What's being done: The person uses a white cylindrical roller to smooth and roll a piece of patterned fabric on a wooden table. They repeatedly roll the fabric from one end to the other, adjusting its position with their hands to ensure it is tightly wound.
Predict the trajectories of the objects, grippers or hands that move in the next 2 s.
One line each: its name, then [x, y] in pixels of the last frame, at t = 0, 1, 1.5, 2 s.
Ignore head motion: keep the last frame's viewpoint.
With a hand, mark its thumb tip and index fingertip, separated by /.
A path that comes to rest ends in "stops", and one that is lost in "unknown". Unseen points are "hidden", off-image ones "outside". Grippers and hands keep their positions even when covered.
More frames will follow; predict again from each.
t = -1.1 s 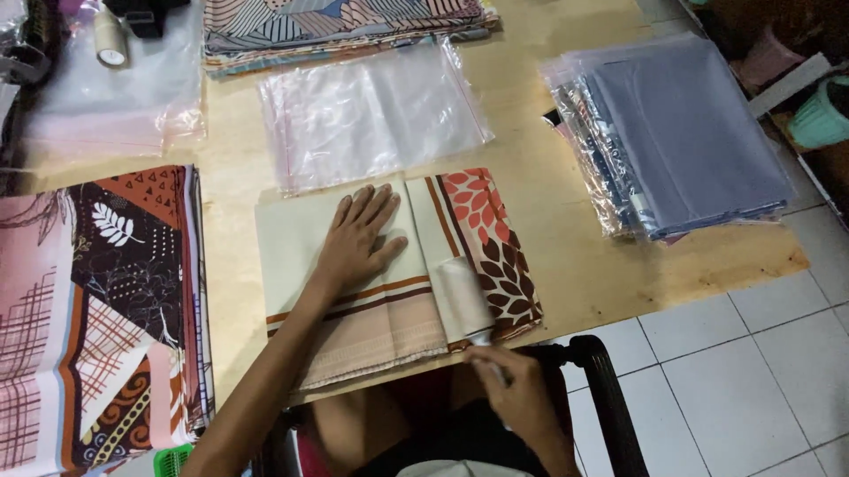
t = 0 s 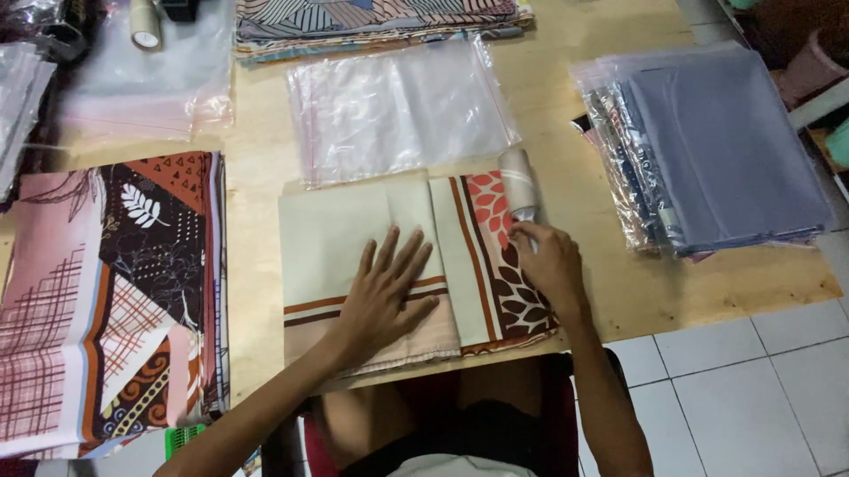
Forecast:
white cylindrical lint roller: [520, 189] [418, 214] [413, 180] [295, 261]
left hand: [441, 304]/[435, 247] [460, 385]/[475, 329] [460, 403]/[476, 335] [378, 360]/[388, 313]
right hand: [522, 237]/[511, 233] [465, 224]/[454, 202] [451, 187]/[443, 169] [344, 256]/[331, 245]

